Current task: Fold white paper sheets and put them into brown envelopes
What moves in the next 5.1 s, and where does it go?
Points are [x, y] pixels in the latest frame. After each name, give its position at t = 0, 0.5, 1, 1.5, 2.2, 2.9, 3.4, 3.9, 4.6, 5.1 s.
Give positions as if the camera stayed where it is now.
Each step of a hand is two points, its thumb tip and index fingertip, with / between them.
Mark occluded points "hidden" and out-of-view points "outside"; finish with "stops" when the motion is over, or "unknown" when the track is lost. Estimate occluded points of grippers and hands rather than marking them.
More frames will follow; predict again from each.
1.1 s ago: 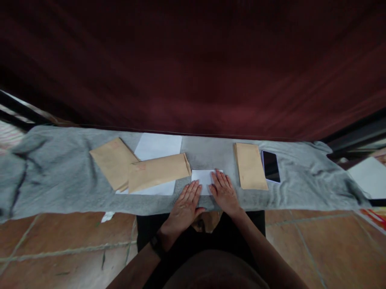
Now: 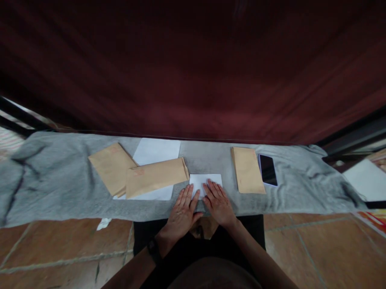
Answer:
brown envelope: [157, 177] [156, 177] [156, 177] [163, 182] [163, 182] [164, 195] [157, 190] stops
left hand: [200, 212]/[200, 192] [184, 190]/[181, 169] [176, 186]/[174, 160] [179, 190]/[180, 163] [178, 191]/[181, 164] [179, 205]/[185, 177] [178, 188]/[177, 170] [178, 166]/[168, 156] [170, 162]/[167, 159] [172, 163]/[170, 162]
right hand: [206, 198]/[203, 186] [206, 199]/[205, 185] [206, 199]/[205, 185] [206, 198]/[205, 186] [206, 188]/[205, 174] [218, 184]/[216, 184] stops

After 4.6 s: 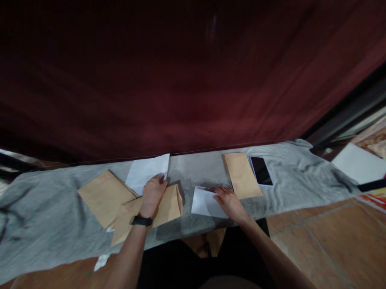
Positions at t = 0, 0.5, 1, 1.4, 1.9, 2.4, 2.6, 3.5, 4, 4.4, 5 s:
folded white paper sheet: [209, 202] [209, 202] [205, 197] [205, 195] [208, 194] [205, 194] [204, 194] [200, 200] [193, 200] stops
brown envelope: [148, 212] [148, 212] [148, 212] [148, 212] [148, 212] [150, 214] [150, 212] [151, 209] [152, 211] [158, 212] [162, 211]
left hand: [164, 181]/[161, 178] [166, 181]/[165, 181] [197, 199]/[194, 182] [194, 196]/[194, 186] [197, 207]/[190, 183] [177, 221]/[175, 187] [177, 215]/[176, 185] [178, 214]/[177, 186] [180, 215]/[177, 187] [184, 217]/[180, 187] [185, 216]/[185, 188]
right hand: [216, 197]/[214, 197] [215, 196]/[213, 196] [213, 191]/[211, 191] [215, 191]/[214, 187] [216, 198]/[216, 197] [213, 198]/[212, 195] [212, 198]/[211, 194] [206, 201]/[207, 204] [202, 192]/[203, 198] [193, 197]/[191, 200] [193, 200]/[190, 204]

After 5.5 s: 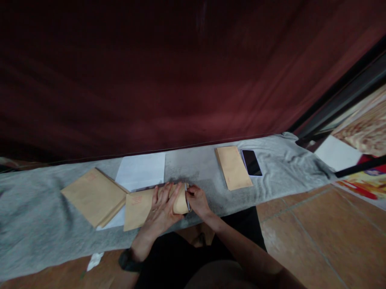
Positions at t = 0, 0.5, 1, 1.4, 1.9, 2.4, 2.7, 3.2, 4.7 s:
brown envelope: [156, 206] [157, 205] [159, 207] [160, 208] [163, 203] [165, 201] [167, 200] [168, 193] [191, 183]
left hand: [179, 212]/[180, 185] [176, 213]/[169, 196] unknown
right hand: [186, 194]/[183, 197] [187, 194]/[184, 199] [188, 197]/[187, 204] [190, 197]/[188, 203] [192, 197]/[187, 199] [193, 198]/[190, 199] [194, 198]/[192, 200] [198, 195]/[199, 190] [197, 196]/[195, 185]

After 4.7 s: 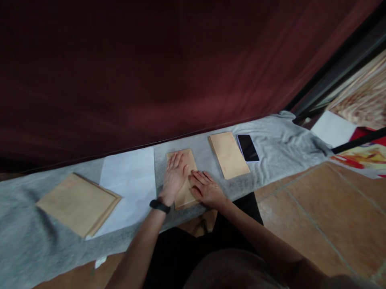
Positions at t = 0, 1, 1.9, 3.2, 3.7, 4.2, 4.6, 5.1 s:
left hand: [187, 166]/[185, 155] [191, 173]/[193, 160] [196, 202]/[199, 185] [194, 213]/[198, 198] [192, 211]/[198, 197] [189, 211]/[194, 199] [185, 214]/[192, 202] [194, 177]/[195, 165]
right hand: [192, 190]/[189, 178] [197, 187]/[190, 177] [199, 186]/[193, 178] [173, 190]/[168, 177] [178, 165]/[176, 155] [183, 194]/[178, 179] [194, 217]/[189, 196] [197, 214]/[189, 201]

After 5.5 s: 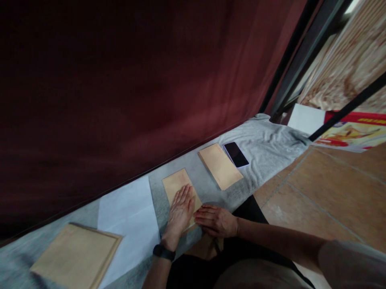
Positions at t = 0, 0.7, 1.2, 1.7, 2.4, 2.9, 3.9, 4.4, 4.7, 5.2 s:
left hand: [192, 202]/[192, 188] [187, 237]/[189, 224] [186, 232]/[187, 225] [184, 237]/[188, 225] [189, 229]/[189, 216] [195, 189]/[191, 178] [204, 221]/[198, 204] [198, 233]/[197, 218] [195, 236]/[196, 219] [201, 235]/[199, 220]
right hand: [204, 232]/[194, 223] [204, 224]/[198, 223] [201, 218]/[199, 216] [195, 245]/[186, 233] [208, 229]/[199, 218] [207, 229]/[198, 217] [207, 230]/[198, 219] [206, 229]/[197, 219] [199, 229]/[191, 218] [192, 228]/[186, 213]

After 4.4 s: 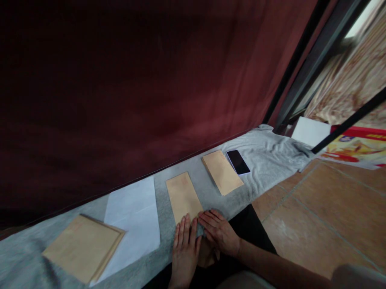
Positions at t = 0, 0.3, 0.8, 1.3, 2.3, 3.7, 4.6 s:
left hand: [196, 236]/[197, 220] [193, 238]/[195, 221] [199, 238]/[198, 223] [198, 236]/[200, 221] [202, 239]/[197, 221] [197, 212]/[192, 196] [195, 241]/[189, 222]
right hand: [205, 233]/[197, 221] [197, 231]/[191, 220] [191, 230]/[187, 214] [196, 229]/[191, 214] [198, 242]/[192, 221] [205, 239]/[194, 226] [201, 239]/[191, 225]

